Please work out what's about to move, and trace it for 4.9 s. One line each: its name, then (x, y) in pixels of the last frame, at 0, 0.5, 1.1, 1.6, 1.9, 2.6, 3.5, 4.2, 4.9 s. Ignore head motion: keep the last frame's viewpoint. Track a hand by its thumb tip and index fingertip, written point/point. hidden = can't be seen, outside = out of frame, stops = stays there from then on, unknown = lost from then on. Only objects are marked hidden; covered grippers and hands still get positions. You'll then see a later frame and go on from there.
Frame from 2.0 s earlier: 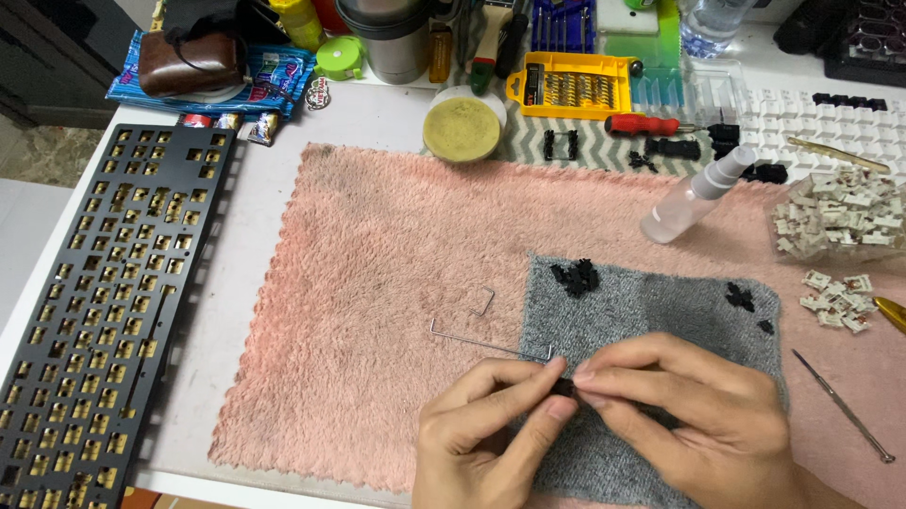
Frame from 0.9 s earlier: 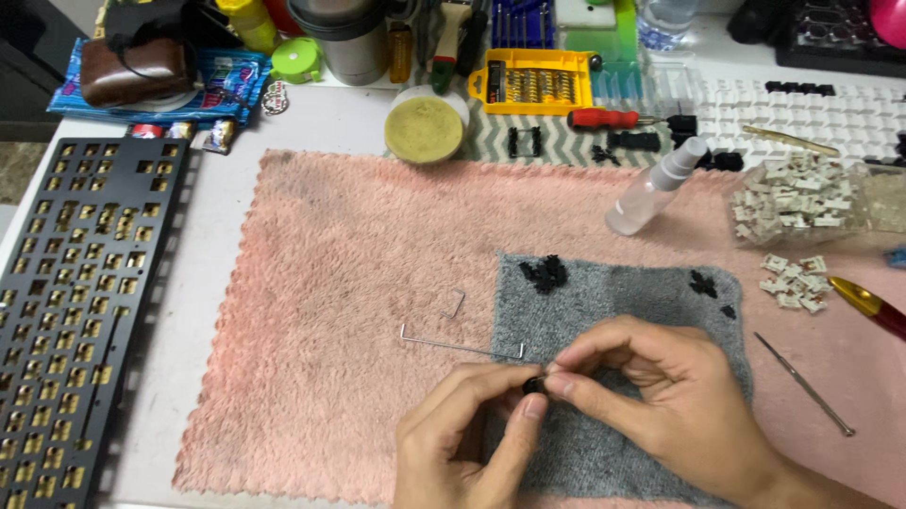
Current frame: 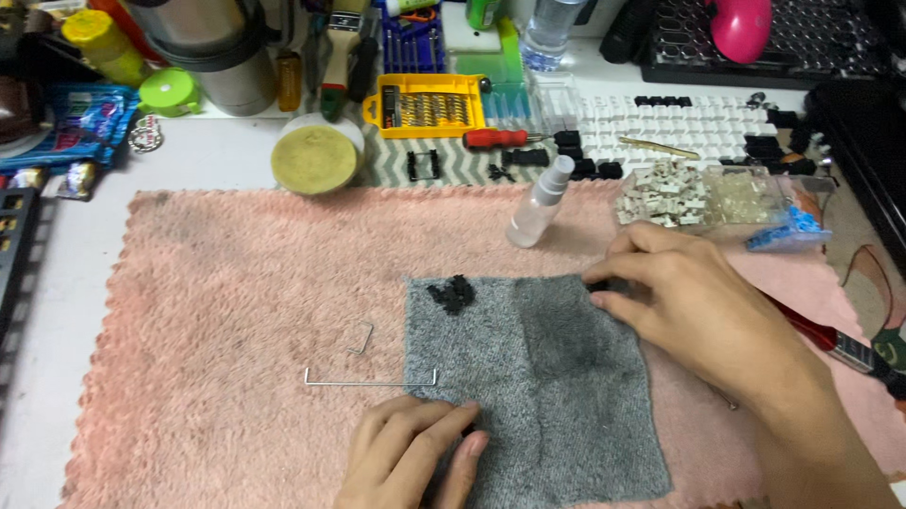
black stabilizer housing: hidden hidden (455, 310) (436, 418) (434, 417) (427, 420) (443, 423) (434, 418) (406, 406)
left hand: (482, 427)/(476, 413) (475, 421)/(471, 411) (438, 428)/(441, 410) (429, 436)/(421, 397) (432, 439)/(422, 406) (426, 430)/(415, 398) (439, 441)/(421, 393) (431, 439)/(422, 398) (402, 423)/(404, 404)
right hand: (595, 299)/(578, 280) (518, 328)/(497, 306) (458, 329)/(445, 308) (461, 422)/(442, 412) (455, 431)/(449, 410) (464, 417)/(458, 402) (462, 439)/(455, 427) (461, 424)/(456, 409) (470, 439)/(435, 414)

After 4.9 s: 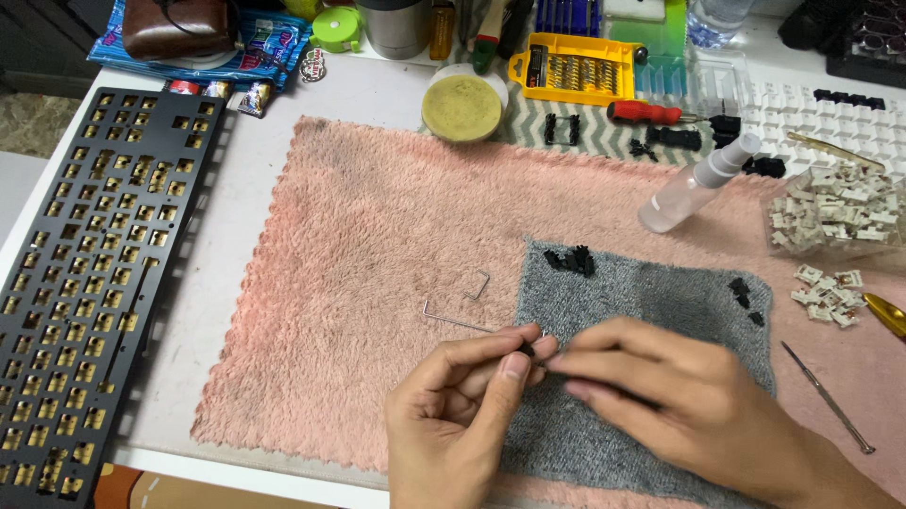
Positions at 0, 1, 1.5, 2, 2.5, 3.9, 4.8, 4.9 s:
black stabilizer housing: (527, 351) (540, 376) (546, 380) (550, 382) (551, 382) (560, 381) (563, 394) (558, 394)
left hand: (521, 364)/(523, 349) (532, 380)/(543, 367) (535, 384)/(545, 372) (553, 400)/(544, 367) (559, 404)/(547, 364) (563, 396)/(557, 369) (572, 414)/(546, 415) (572, 416)/(539, 414)
right hand: (581, 398)/(552, 365) (585, 399)/(578, 376) (574, 413)/(572, 389) (582, 414)/(569, 387) (596, 400)/(570, 386) (600, 398)/(582, 388) (594, 404)/(580, 398) (590, 408)/(577, 403)

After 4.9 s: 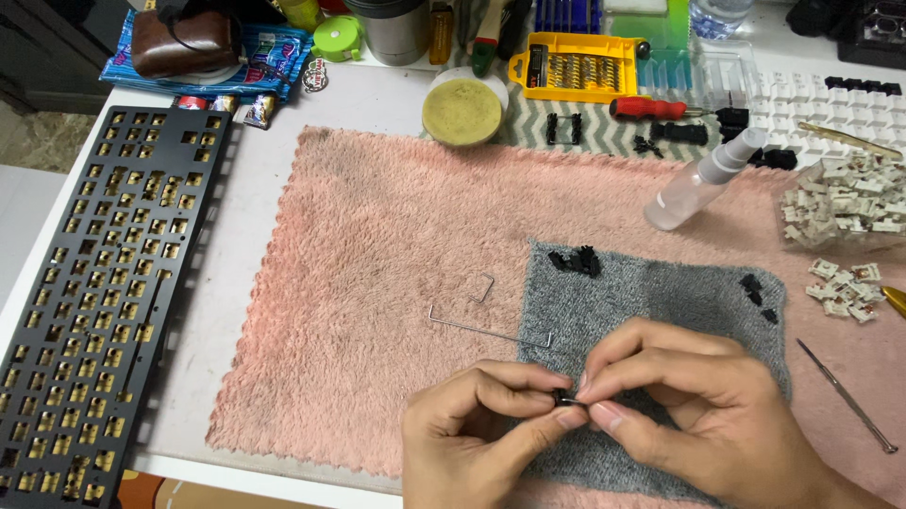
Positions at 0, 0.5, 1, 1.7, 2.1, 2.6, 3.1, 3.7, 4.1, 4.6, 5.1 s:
black stabilizer housing: hidden hidden (589, 389) (588, 395) (584, 387) hidden hidden (538, 138) stops
black stabilizer housing: (562, 397) (558, 401) (550, 393) (549, 399) (545, 389) (543, 357) (525, 137) (514, 136) stops
short bent metal wire: (572, 400) (570, 389) (568, 379) (565, 387) (564, 381) (560, 371) hidden hidden hidden hidden hidden
left hand: (577, 418)/(544, 417) (578, 424)/(549, 376) (575, 423)/(541, 381) (576, 425)/(544, 386) (570, 409)/(542, 378) (554, 378)/(535, 342) (543, 363)/(534, 345) (541, 365)/(537, 351) (542, 369)/(544, 358) (472, 339)/(478, 318) (453, 326)/(448, 302)
right hand: (596, 411)/(583, 406) (595, 418)/(585, 413) (596, 414)/(569, 374) (585, 421)/(566, 382) (588, 407)/(561, 379) (583, 382)/(564, 366) (532, 150)/(525, 104) (584, 185)/(553, 170) (766, 297)/(748, 277) (753, 304)/(725, 270) (608, 316)/(591, 281)

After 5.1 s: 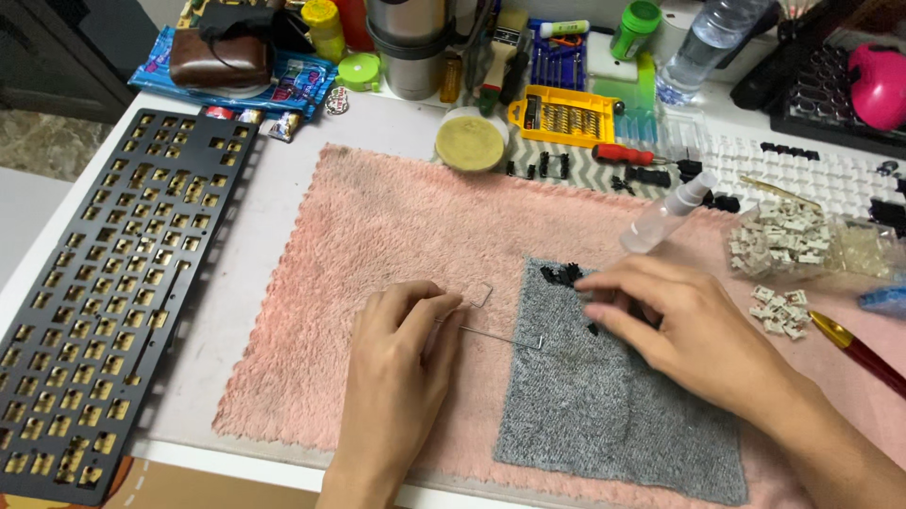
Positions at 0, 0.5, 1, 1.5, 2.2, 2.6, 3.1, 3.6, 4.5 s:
black stabilizer housing: hidden (533, 302) (497, 337) (513, 361) (529, 383) (545, 391) stops
small black stabilizer stem: (592, 328) (592, 328) (592, 328) (576, 351) (550, 389) hidden hidden hidden hidden
left hand: (461, 319)/(457, 298) (480, 342)/(478, 307) (495, 350)/(510, 317) (529, 377)/(516, 349) (533, 397)/(523, 377) (533, 403)/(540, 387) (539, 409)/(536, 374) stops
right hand: (591, 318)/(576, 289) (545, 318)/(532, 298) (620, 299)/(603, 295) (600, 340)/(597, 337) (561, 404)/(551, 389) (558, 405)/(556, 395) (560, 404)/(562, 395) stops

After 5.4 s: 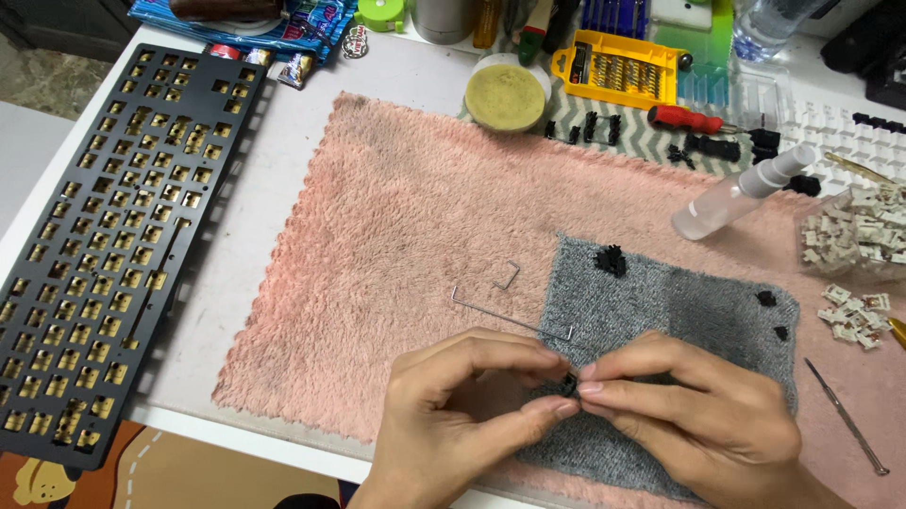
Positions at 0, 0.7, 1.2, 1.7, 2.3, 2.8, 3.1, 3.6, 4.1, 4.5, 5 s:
short bent metal wire: (511, 276) (497, 293) (531, 326) (569, 362) (567, 371) (572, 368) (571, 371) (573, 370) hidden hidden hidden
black stabilizer housing: (569, 385) (556, 387) (540, 363) (553, 373) (554, 374) (561, 375) (560, 378) (563, 375) (564, 386) (568, 401) (568, 394)
left hand: (570, 410)/(557, 367) (567, 410)/(551, 372) (548, 389)/(541, 321) (564, 399)/(550, 322) (564, 390)/(552, 324) (567, 404)/(551, 326) (563, 401)/(553, 326) (556, 394)/(557, 331) (555, 402)/(560, 334) (561, 416)/(568, 339) (567, 408)/(568, 340)
right hand: (594, 412)/(584, 391) (529, 298)/(506, 284) (573, 273)/(567, 274) (590, 369)/(583, 355) (582, 384)/(578, 365) (581, 386)/(584, 366) (579, 390)/(577, 373) (581, 387)/(580, 369) (592, 391)/(587, 364) (593, 400)/(609, 384) (598, 395)/(609, 384)

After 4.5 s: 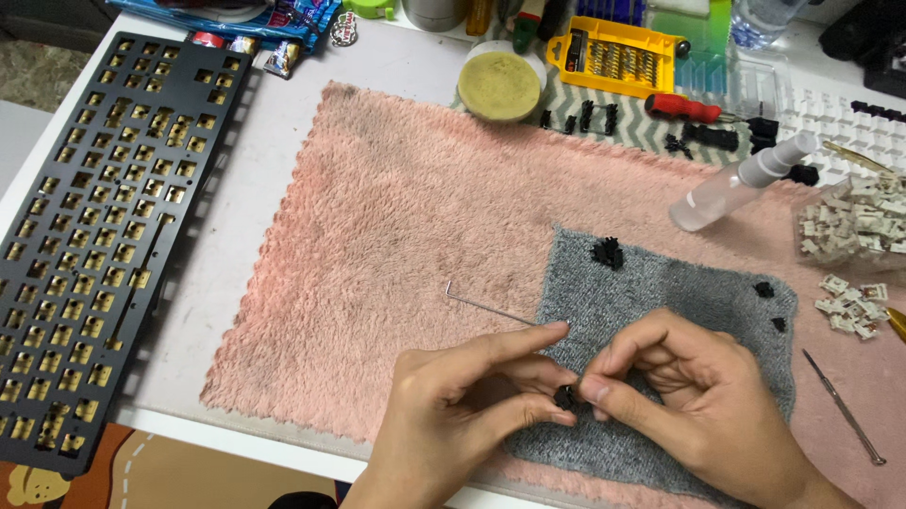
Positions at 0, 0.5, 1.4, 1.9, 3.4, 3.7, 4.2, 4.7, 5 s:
short bent metal wire: hidden hidden (572, 372) (595, 366) (595, 366) (595, 366) hidden hidden hidden
black stabilizer housing: (565, 396) (564, 389) (559, 383) hidden (575, 377) (575, 377) hidden hidden hidden
black stabilizer housing: hidden hidden hidden (625, 254) (549, 349) (535, 345) (566, 364) (571, 370) (570, 370)
small black stabilizer stem: hidden hidden hidden (795, 282) hidden (789, 276) (633, 361) (599, 374) (595, 376)
left hand: (558, 412)/(564, 333) (564, 404)/(564, 334) (592, 426)/(575, 345) (588, 400)/(578, 370) (557, 353)/(558, 337) (543, 353)/(543, 326) (576, 383)/(564, 347) (567, 397)/(568, 360) (563, 388)/(573, 346)
right hand: (590, 394)/(606, 377) (595, 389)/(606, 377) (587, 384)/(601, 366) (595, 364)/(593, 343) (778, 270)/(766, 258) (757, 289)/(751, 264) (629, 367)/(630, 357) (609, 395)/(600, 368) (597, 395)/(595, 371)

